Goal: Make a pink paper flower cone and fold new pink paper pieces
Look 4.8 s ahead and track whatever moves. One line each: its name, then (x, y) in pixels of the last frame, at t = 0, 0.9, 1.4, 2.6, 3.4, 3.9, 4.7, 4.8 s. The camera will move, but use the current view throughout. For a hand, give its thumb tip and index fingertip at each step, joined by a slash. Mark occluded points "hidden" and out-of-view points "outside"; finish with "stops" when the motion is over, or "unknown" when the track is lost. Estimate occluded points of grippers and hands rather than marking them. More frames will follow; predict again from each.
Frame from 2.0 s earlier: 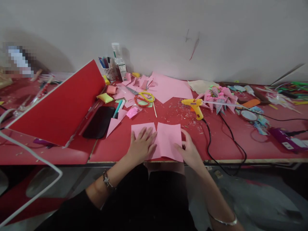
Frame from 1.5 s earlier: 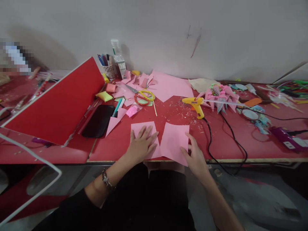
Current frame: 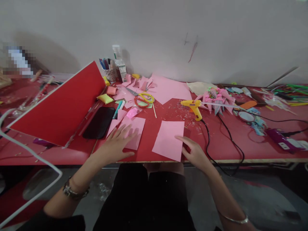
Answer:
left hand: (131, 149)/(138, 131) (159, 152)/(159, 134) (160, 148)/(158, 132) (158, 151)/(156, 130) (158, 154)/(159, 142) (155, 156)/(158, 141) stops
right hand: (182, 147)/(172, 138) (174, 147)/(172, 150) (156, 135)/(160, 139) (158, 132)/(159, 134) (158, 131)/(160, 135) (160, 132)/(160, 132) (168, 154)/(159, 153) (173, 149)/(164, 148)

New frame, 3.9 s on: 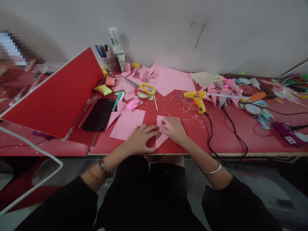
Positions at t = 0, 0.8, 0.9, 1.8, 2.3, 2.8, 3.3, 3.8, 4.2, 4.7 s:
pink origami paper: (165, 131) (165, 129) (165, 129) (165, 130) (166, 132) (169, 133) (165, 141) (163, 136) stops
left hand: (156, 149)/(160, 134) (155, 149)/(161, 132) (155, 149)/(161, 132) (157, 150)/(160, 132) (165, 158)/(170, 138) (167, 154)/(171, 141) (153, 150)/(160, 146) (156, 144)/(154, 144) (155, 141)/(148, 145) (149, 140)/(149, 136)
right hand: (161, 125)/(161, 125) (170, 146)/(160, 146) (175, 142)/(166, 141) (174, 138)/(167, 131) (177, 145)/(169, 139) (169, 153)/(169, 142) (171, 154)/(164, 143) (167, 143)/(167, 144) (165, 138)/(170, 143) (166, 137)/(170, 142)

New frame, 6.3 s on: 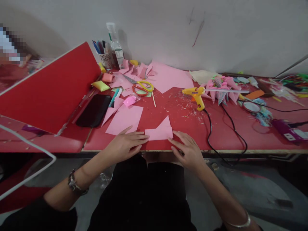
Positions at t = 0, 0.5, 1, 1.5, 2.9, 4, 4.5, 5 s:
pink paper offcut strip: hidden hidden hidden hidden (174, 130) (177, 131) (187, 134) (179, 118)
left hand: (141, 144)/(149, 142) (141, 145)/(149, 142) (145, 136)/(152, 127) (157, 136)/(160, 126) (167, 133)/(166, 120) (165, 134)/(167, 125) (165, 134)/(167, 125) (166, 121)/(161, 130)
right hand: (173, 146)/(168, 139) (182, 132)/(176, 127) (165, 132)/(159, 133) (174, 118)/(168, 123) (177, 123)/(171, 123) (176, 137)/(174, 134) (187, 139)/(184, 140) (172, 130)/(166, 130)

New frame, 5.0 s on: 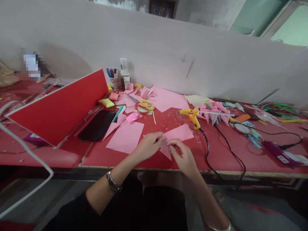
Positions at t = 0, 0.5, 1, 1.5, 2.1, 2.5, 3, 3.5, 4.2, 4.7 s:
pink origami paper: (164, 146) (161, 142) (161, 142) (164, 160) (161, 162) (161, 153) stops
pink paper offcut strip: (178, 135) (126, 101) (134, 103) stops
left hand: (166, 137)/(162, 146) (133, 107)/(133, 105) (155, 144)/(162, 132) (151, 161)/(157, 159) (146, 167)/(150, 166) (150, 156)/(148, 158) (151, 158)/(150, 158) (151, 151)/(144, 157) (150, 148)/(144, 154) (148, 151)/(149, 149)
right hand: (171, 146)/(166, 147) (163, 152)/(166, 139) (170, 150)/(166, 139) (170, 155)/(167, 157) (172, 170)/(163, 165) (170, 157)/(168, 162) (171, 156)/(170, 161) (170, 153)/(174, 162) (170, 150)/(175, 160) (170, 149)/(174, 160)

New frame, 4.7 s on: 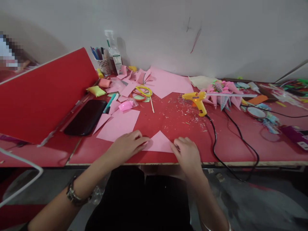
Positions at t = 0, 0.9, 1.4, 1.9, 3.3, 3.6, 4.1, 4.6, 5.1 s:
pink origami paper: (159, 144) (160, 142) (160, 143) (160, 144) (158, 153) (160, 141) (162, 136) (157, 115) (152, 117)
left hand: (146, 144)/(148, 141) (140, 146)/(150, 141) (140, 147)/(150, 141) (140, 147)/(150, 142) (165, 141)/(159, 144) (144, 128)/(141, 134) (145, 130)/(149, 135) (151, 110)/(146, 125) (146, 103)/(139, 119)
right hand: (171, 140)/(176, 152) (147, 163)/(143, 150) (164, 163)/(160, 153) (181, 161)/(175, 154) (166, 143)/(168, 152) (171, 131)/(173, 141) (174, 122)/(175, 132) (161, 108)/(157, 108) (160, 111)/(160, 116)

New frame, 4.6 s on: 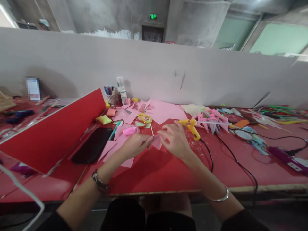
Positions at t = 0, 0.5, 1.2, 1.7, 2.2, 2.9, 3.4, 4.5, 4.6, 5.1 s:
pink origami paper: (157, 141) (152, 143) (147, 141) (147, 140) (146, 134) (147, 135) (148, 137) (150, 128) (149, 128) (152, 129)
left hand: (152, 137)/(148, 150) (148, 132)/(142, 145) (141, 130)/(142, 134) (135, 130)/(136, 137) (146, 134)/(150, 125) (150, 137)/(151, 130) (145, 134)/(144, 139) (147, 132)/(146, 138) (147, 131)/(146, 137) (149, 133)/(151, 137)
right hand: (160, 135)/(157, 135) (159, 137)/(159, 141) (156, 135)/(155, 141) (156, 134)/(158, 140) (155, 132)/(156, 138) (150, 139)/(150, 139) (160, 134)/(156, 122) (157, 132)/(161, 136) (158, 131)/(161, 131) (154, 134)/(154, 139)

